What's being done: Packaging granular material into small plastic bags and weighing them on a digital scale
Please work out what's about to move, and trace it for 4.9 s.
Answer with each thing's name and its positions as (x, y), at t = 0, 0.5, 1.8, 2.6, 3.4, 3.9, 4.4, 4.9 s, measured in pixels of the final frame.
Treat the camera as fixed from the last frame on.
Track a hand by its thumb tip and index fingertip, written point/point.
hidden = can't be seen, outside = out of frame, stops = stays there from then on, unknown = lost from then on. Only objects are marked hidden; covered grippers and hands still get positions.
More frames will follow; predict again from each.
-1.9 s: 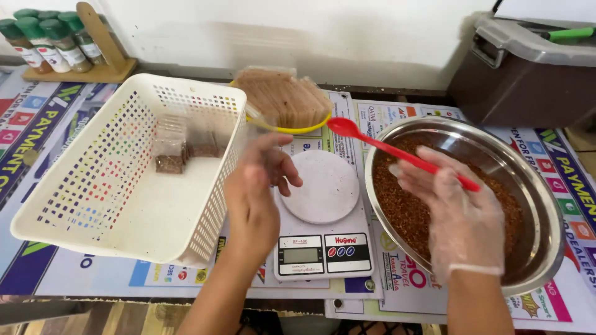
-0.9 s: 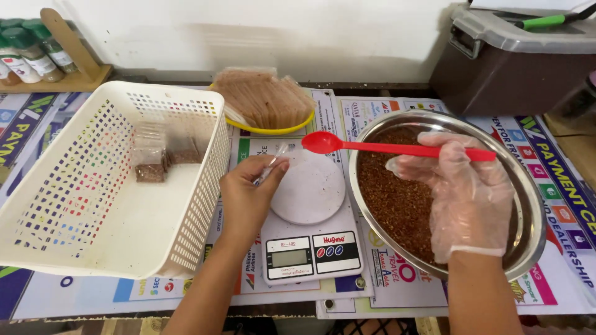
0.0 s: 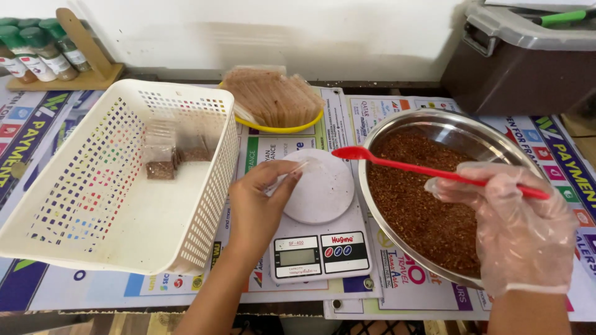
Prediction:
red plastic spoon: (438, 173) (386, 207) (455, 196) (433, 182) (445, 185) (450, 188) stops
small clear plastic bag: (300, 172) (330, 199) (339, 187) (357, 186) (305, 174) (308, 172) (311, 173) (299, 179)
left hand: (298, 174)/(300, 167) (342, 222)/(337, 174) (338, 199)/(333, 180) (362, 205)/(350, 173) (322, 185)/(314, 162) (318, 189)/(314, 170) (314, 196)/(313, 178) (310, 186)/(298, 186)
right hand: (495, 180)/(470, 172) (419, 216)/(397, 211) (506, 194)/(487, 198) (487, 172)/(465, 173) (497, 192)/(473, 188) (508, 194)/(479, 190) (504, 198)/(479, 191) (506, 202)/(486, 190)

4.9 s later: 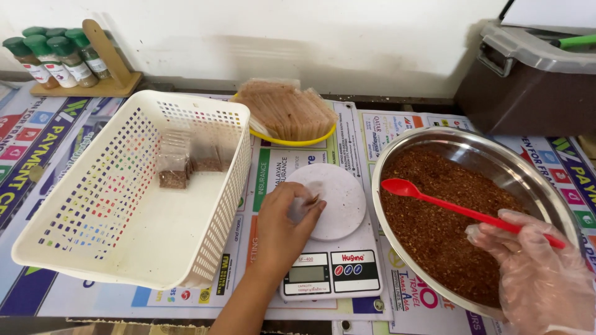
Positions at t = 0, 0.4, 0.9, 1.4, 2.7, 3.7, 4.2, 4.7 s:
small clear plastic bag: (310, 195) (309, 200) (305, 185) (311, 183) (239, 282) (178, 185) hidden hidden
left hand: (321, 203)/(310, 202) (323, 210)/(303, 211) (307, 202)/(297, 173) (310, 203)/(311, 194) (226, 292)/(224, 294) (189, 158)/(189, 168) (199, 182)/(219, 183) (165, 202)/(168, 206)

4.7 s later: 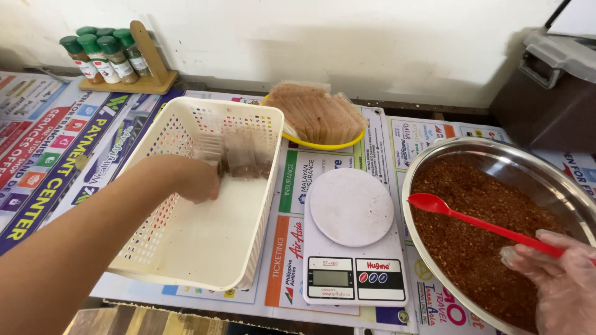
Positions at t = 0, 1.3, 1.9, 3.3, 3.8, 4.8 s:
red plastic spoon: (501, 231) (504, 232) (507, 236) (508, 240) (504, 239) (514, 220)
left hand: (197, 197)/(199, 200) (255, 84)/(257, 101) (324, 116)/(340, 105) (374, 114)/(369, 120) (361, 108)/(378, 89) (375, 237)/(372, 236)
right hand: (568, 246)/(540, 236) (574, 249)/(542, 236) (575, 246)/(540, 234) (579, 251)/(543, 242) (576, 255)/(542, 237) (590, 245)/(556, 227)

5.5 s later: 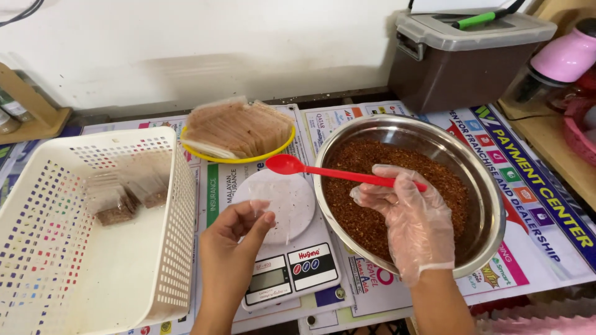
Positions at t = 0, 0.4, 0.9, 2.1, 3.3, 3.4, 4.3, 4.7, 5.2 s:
red plastic spoon: (346, 175) (345, 179) (357, 180) (367, 249) (362, 252) (362, 252) (341, 224) (333, 212) (356, 199)
small clear plastic bag: (272, 216) (264, 214) (264, 214) (259, 192) (237, 185) (237, 185) (250, 189) (277, 205) (288, 214)
left hand: (269, 217)/(266, 205) (254, 212)/(264, 207) (257, 208)/(243, 182) (263, 208)/(261, 203) (236, 198)/(231, 191) (235, 198)/(231, 191) (245, 199)/(241, 190) (295, 230)/(277, 202) (304, 235)/(288, 191)
right hand: (401, 176)/(377, 171) (402, 178)/(376, 174) (409, 187)/(387, 180) (419, 265)/(401, 252) (417, 281)/(394, 260) (417, 280)/(394, 258) unknown

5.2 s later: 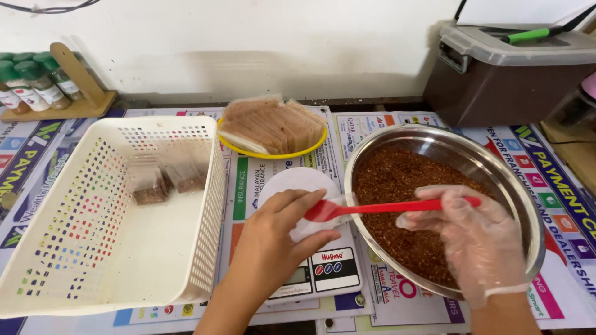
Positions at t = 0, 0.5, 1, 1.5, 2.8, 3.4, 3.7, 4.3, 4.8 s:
red plastic spoon: (391, 207) (459, 208) (478, 212) (480, 195) (375, 214) (426, 222) (426, 217) (450, 231) (443, 233)
small clear plastic bag: (322, 214) (318, 204) (349, 203) (350, 202) (286, 330) (278, 325) (270, 313) (251, 308) (255, 300)
steel bowl of brown granules: (444, 210) (444, 210) (444, 210) (444, 210) (444, 210) (447, 208) (447, 203) (466, 217) (463, 216)
left hand: (336, 237)/(324, 191) (323, 219)/(311, 190) (355, 221)/(344, 187) (356, 220)/(345, 185) (299, 327)/(314, 325) (294, 319)/(295, 311) (283, 318)/(282, 306) (265, 316)/(265, 300) (271, 299)/(269, 285)
right hand: (449, 197)/(434, 201) (487, 211)/(472, 206) (532, 206)/(509, 209) (533, 203)/(507, 201) (379, 262)/(382, 258) (420, 274)/(422, 247) (419, 270)/(422, 241) (439, 302)/(450, 259) (422, 298)/(444, 257)

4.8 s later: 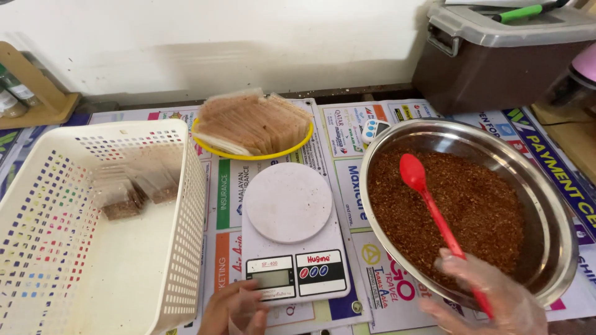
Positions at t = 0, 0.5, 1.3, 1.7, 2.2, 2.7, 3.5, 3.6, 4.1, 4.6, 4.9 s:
red plastic spoon: (446, 233) (477, 279) (495, 264) (485, 249) (508, 233) (505, 226) (491, 212) (481, 208) (485, 214) stops
small clear plastic bag: (244, 312) (334, 252) (353, 265) (378, 224) (393, 209) (411, 216) (346, 204) (344, 211) (318, 217) (304, 218) (306, 210)
left hand: (261, 310)/(259, 294) (347, 261)/(339, 235) (359, 286)/(358, 237) (383, 245)/(367, 204) (397, 226)/(374, 192) (417, 236)/(394, 197) (352, 238)/(366, 205) (358, 252)/(365, 209) (332, 250)/(349, 196) (282, 211)/(342, 215) (316, 222)/(332, 197)
right hand: (424, 303)/(448, 261) (587, 301)/outside (593, 279)/(564, 257) (511, 261)/(498, 247) (562, 234)/(533, 231) (564, 221)/(538, 221) (549, 241)/(520, 217) (535, 232)/(510, 214) (535, 237)/(511, 218) (539, 237)/(513, 217) (535, 232)/(511, 217)

